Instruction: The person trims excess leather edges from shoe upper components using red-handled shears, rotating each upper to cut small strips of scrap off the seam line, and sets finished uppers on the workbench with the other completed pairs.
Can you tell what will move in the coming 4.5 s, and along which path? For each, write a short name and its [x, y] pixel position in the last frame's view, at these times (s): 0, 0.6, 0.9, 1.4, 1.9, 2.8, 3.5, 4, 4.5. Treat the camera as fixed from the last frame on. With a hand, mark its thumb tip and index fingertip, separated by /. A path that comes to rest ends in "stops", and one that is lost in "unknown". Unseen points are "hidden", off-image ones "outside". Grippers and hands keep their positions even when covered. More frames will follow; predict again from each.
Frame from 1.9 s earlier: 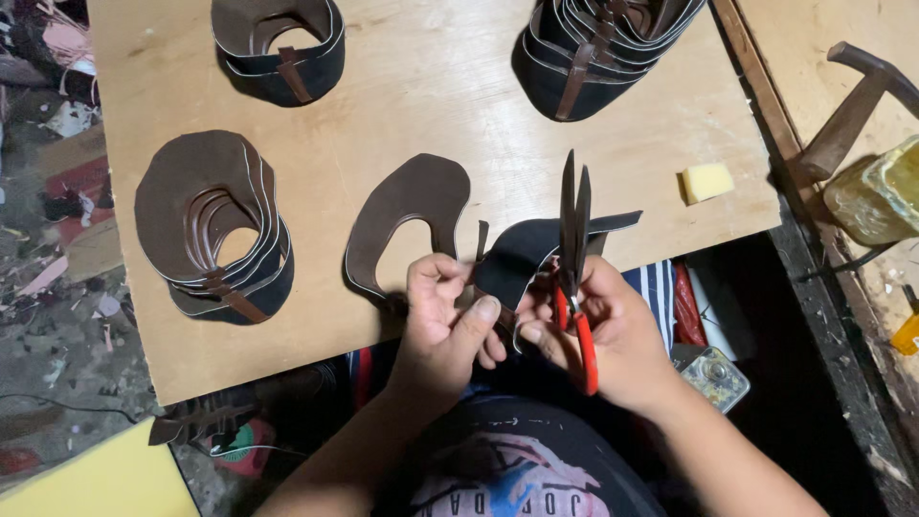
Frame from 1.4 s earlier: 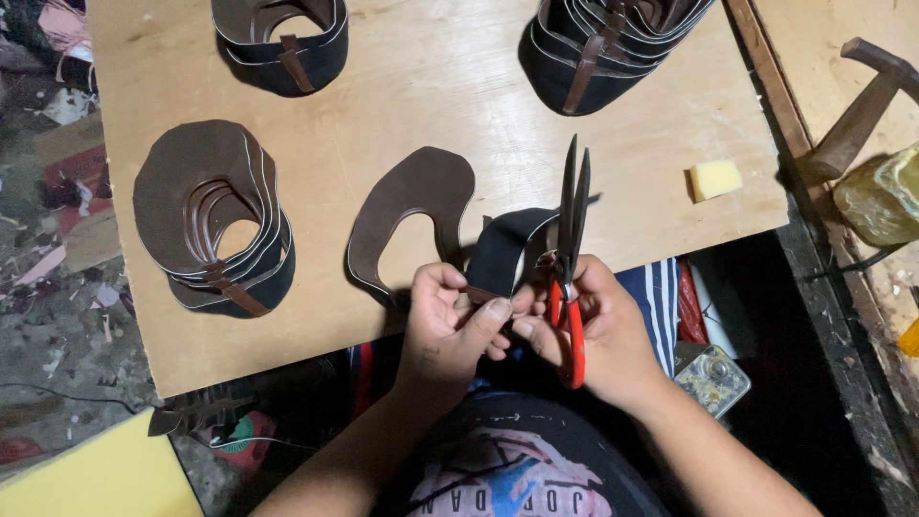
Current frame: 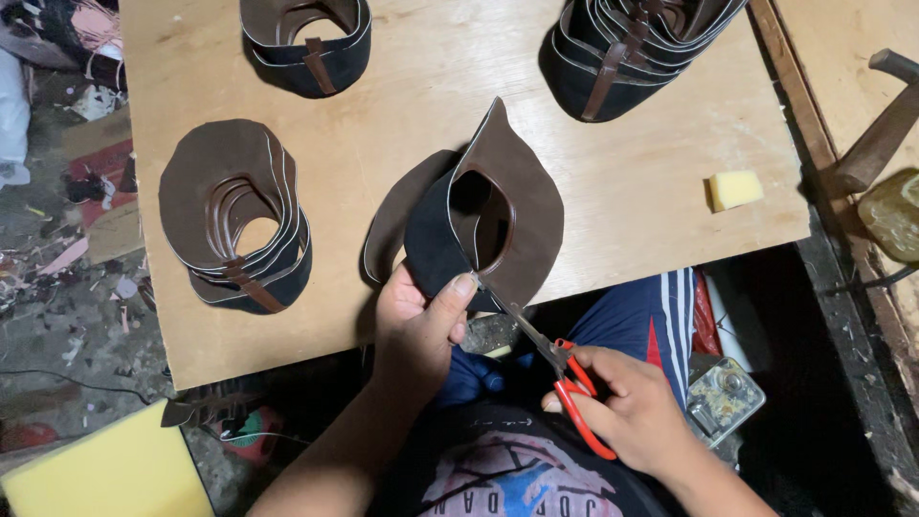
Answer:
red-handled shears: [554, 359] [628, 277] [678, 229] [593, 271] [603, 268] [591, 310] [579, 297] [577, 292] [588, 269]
black leather shoe upper with brown lining: [481, 215] [507, 213] [475, 247] [465, 302] [514, 190] outside outside [289, 10] [289, 10]
black leather shoe upper with brown lining: [395, 218] [395, 218] [395, 218] [395, 218] [395, 218] [395, 218] [395, 218] [409, 208] [518, 272]
long thin leather scrap strip: hidden [552, 299] [670, 194] [681, 210] stops
left hand: [468, 280]/[463, 275] [447, 283]/[484, 285] [457, 317]/[474, 299] [501, 357]/[502, 313] [493, 317]/[478, 277] [268, 8]/outside [329, 62]/[305, 36] [389, 238]/[382, 237] [481, 377]/[501, 301]
right hand: [555, 404]/[567, 369] [569, 322]/[589, 290] [635, 261]/[674, 239] [547, 306]/[573, 284] [567, 304]/[568, 291] [582, 314]/[602, 287] [574, 319]/[595, 294] [569, 322]/[591, 295] [562, 308]/[557, 287]

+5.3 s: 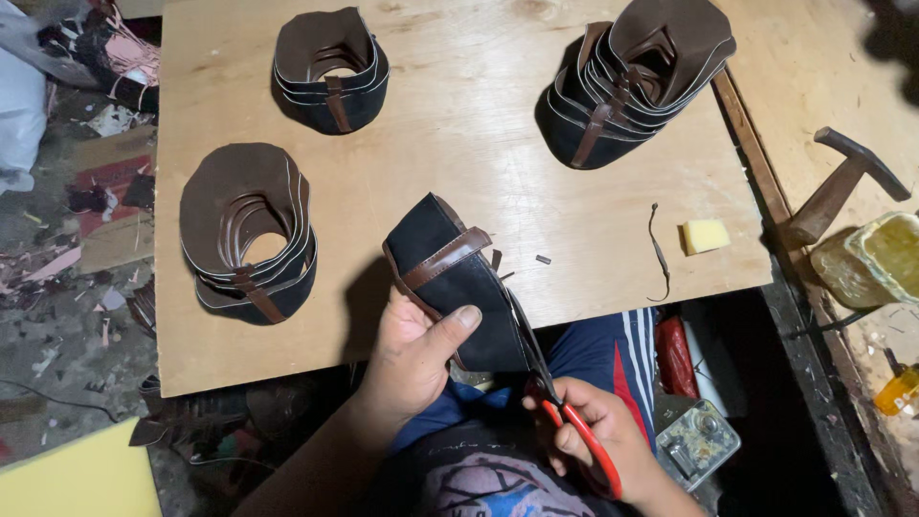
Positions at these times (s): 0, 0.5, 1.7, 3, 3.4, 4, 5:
red-handled shears: [549, 388] [553, 391] [547, 388] [543, 383] [542, 379] [583, 336] [541, 374]
black leather shoe upper with brown lining: [457, 284] [461, 280] [472, 274] [476, 279] [470, 274] [492, 258] [467, 280]
left hand: [475, 313]/[463, 250] [479, 313]/[467, 254] [483, 314]/[487, 261] [455, 294]/[477, 253] [461, 288]/[472, 255] [520, 320]/[521, 282] [469, 301]/[469, 261]
right hand: [557, 431]/[529, 404] [562, 428]/[534, 404] [563, 425]/[529, 407] [554, 417]/[528, 403] [545, 416]/[534, 389] [543, 351]/[574, 313] [553, 418]/[539, 398]

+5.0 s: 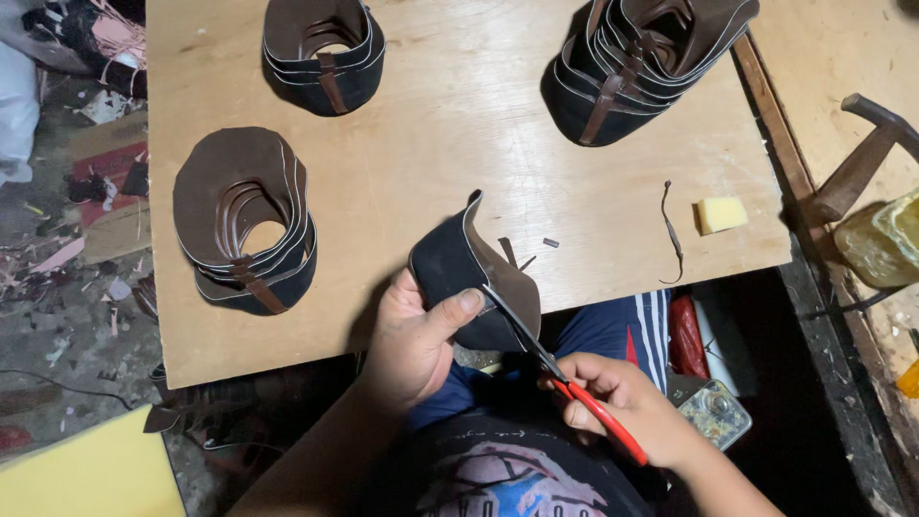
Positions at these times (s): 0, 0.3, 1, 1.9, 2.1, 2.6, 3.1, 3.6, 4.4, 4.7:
red-handled shears: [550, 366] [553, 365] [552, 365] [549, 365] [548, 362] [576, 339] [555, 361] [558, 360] [642, 277] [599, 321]
black leather shoe upper with brown lining: [471, 276] [467, 300] [474, 302] [484, 294] [483, 292] [479, 286] [465, 272] [464, 268] [590, 190] [529, 220]
left hand: [474, 296]/[472, 252] [478, 299]/[470, 244] [490, 305]/[480, 252] [506, 326]/[494, 269] [507, 331]/[498, 275] [501, 325]/[491, 266] [505, 309]/[487, 246] [504, 310]/[490, 251] [493, 343]/[483, 271] [500, 312]/[499, 301]
right hand: [564, 412]/[549, 390] [560, 407]/[545, 389] [556, 406]/[540, 387] [552, 406]/[538, 384] [551, 404]/[543, 383] [573, 381]/[558, 352] [546, 408]/[548, 377] [549, 403]/[549, 375] [573, 294]/[614, 280] [550, 318]/[585, 303]

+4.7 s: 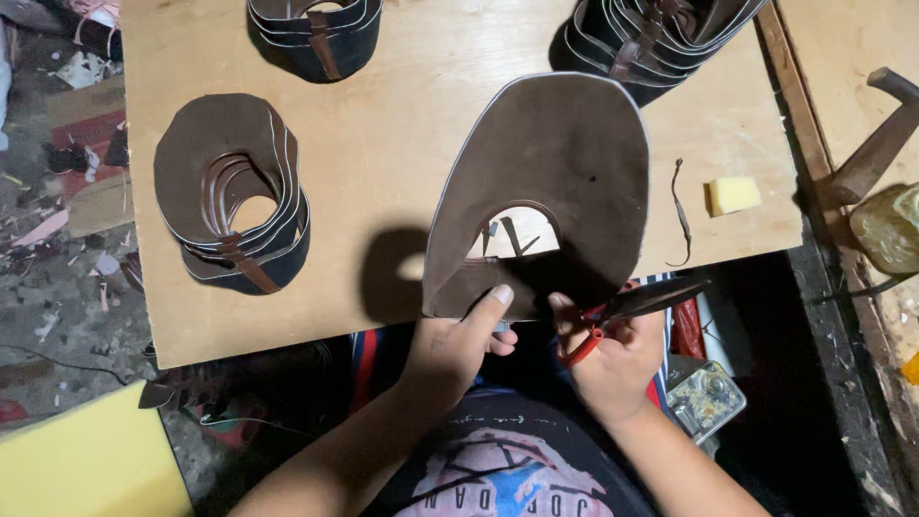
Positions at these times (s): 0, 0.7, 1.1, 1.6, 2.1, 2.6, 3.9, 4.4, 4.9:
red-handled shears: [610, 310] [592, 301] [620, 315] [597, 294] [584, 285] [590, 289] [584, 329] [559, 352] [550, 356]
black leather shoe upper with brown lining: [538, 201] [557, 213] [290, 24] outside outside outside stops
black leather shoe upper with brown lining: [220, 168] [220, 168] [220, 168] [220, 168] [220, 168] [228, 170] [510, 255] [462, 253] [458, 254]
left hand: [506, 298]/[504, 286] [485, 304]/[490, 280] [325, 112]/[302, 80] outside [349, 38]/outside [188, 207]/[162, 197] [449, 283]/[489, 263] [481, 297]/[466, 226] [483, 291]/[465, 215]
right hand: [558, 306]/[596, 291] [550, 306]/[584, 287] [600, 329]/[624, 306] [585, 316]/[609, 294] [578, 308]/[604, 284] [581, 311]/[605, 287] [561, 350]/[583, 307] [566, 407]/[544, 368] [554, 402]/[532, 370]

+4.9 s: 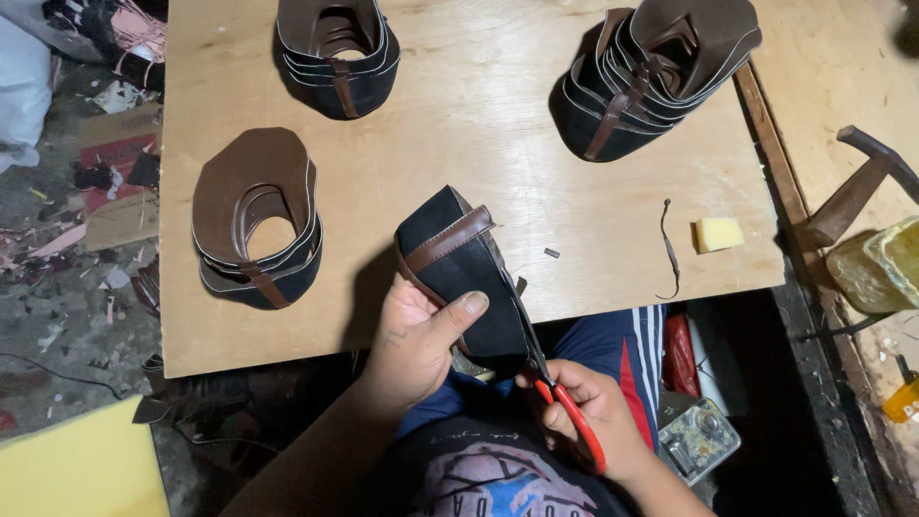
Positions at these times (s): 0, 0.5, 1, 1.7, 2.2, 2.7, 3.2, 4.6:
red-handled shears: [541, 371] [544, 368] [545, 369] [546, 375] [636, 304] [553, 327] [537, 368] [537, 362]
black leather shoe upper with brown lining: [459, 276] [462, 269] [471, 273] [476, 287] [486, 260] [464, 265] [432, 260] [475, 300]
left hand: [481, 300]/[468, 233] [485, 299]/[477, 247] [490, 306]/[491, 257] [494, 321]/[499, 267] [496, 329]/[508, 283] [512, 307]/[510, 283] [448, 275]/[442, 237] [493, 324]/[485, 268]
right hand: [543, 412]/[524, 385] [553, 408]/[524, 384] [561, 405]/[522, 388] [556, 407]/[530, 396] [573, 352]/[589, 304] [519, 360]/[536, 318] [536, 410]/[531, 385] [530, 398]/[526, 374]

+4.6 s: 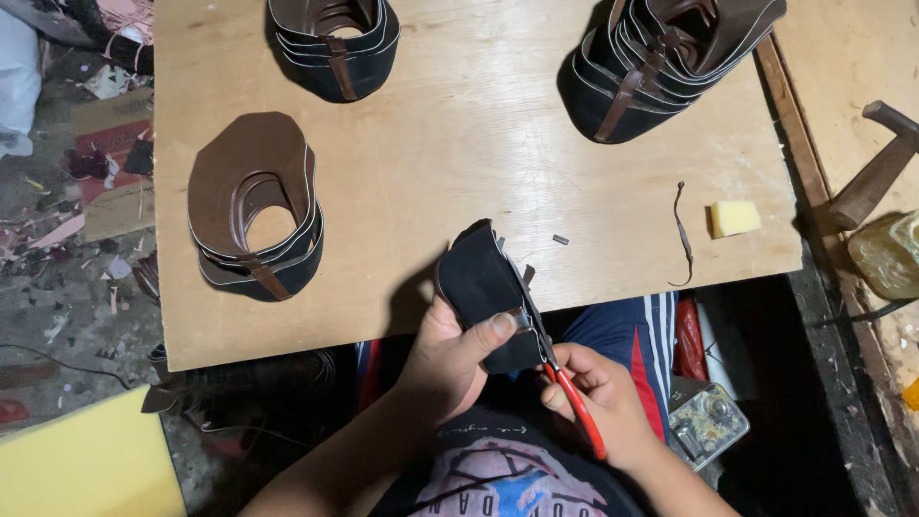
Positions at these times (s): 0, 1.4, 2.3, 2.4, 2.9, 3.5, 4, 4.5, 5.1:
red-handled shears: [549, 356] [558, 347] [611, 303] [612, 304] [606, 293] [600, 289] [597, 293] [619, 266] [566, 318]
black leather shoe upper with brown lining: [485, 294] [475, 272] [397, 233] [396, 226] outside outside stops
black leather shoe upper with brown lining: [250, 184] [250, 184] [250, 184] [250, 184] [250, 184] [250, 184] [238, 157] [532, 263] [444, 287]
left hand: [505, 321]/[495, 261] [514, 306]/[504, 247] [362, 311]/[373, 285] [364, 300]/[371, 283] outside [285, 85]/[256, 55] [178, 200]/[169, 192] [444, 286]/[442, 264] [468, 325]/[472, 257]
right hand: [542, 394]/[537, 368] [557, 398]/[548, 367] [598, 334]/[621, 314] [598, 334]/[623, 315] [591, 321]/[619, 306] [587, 316]/[612, 300] [585, 320]/[610, 304] [566, 296]/[589, 288] [557, 359]/[548, 324]

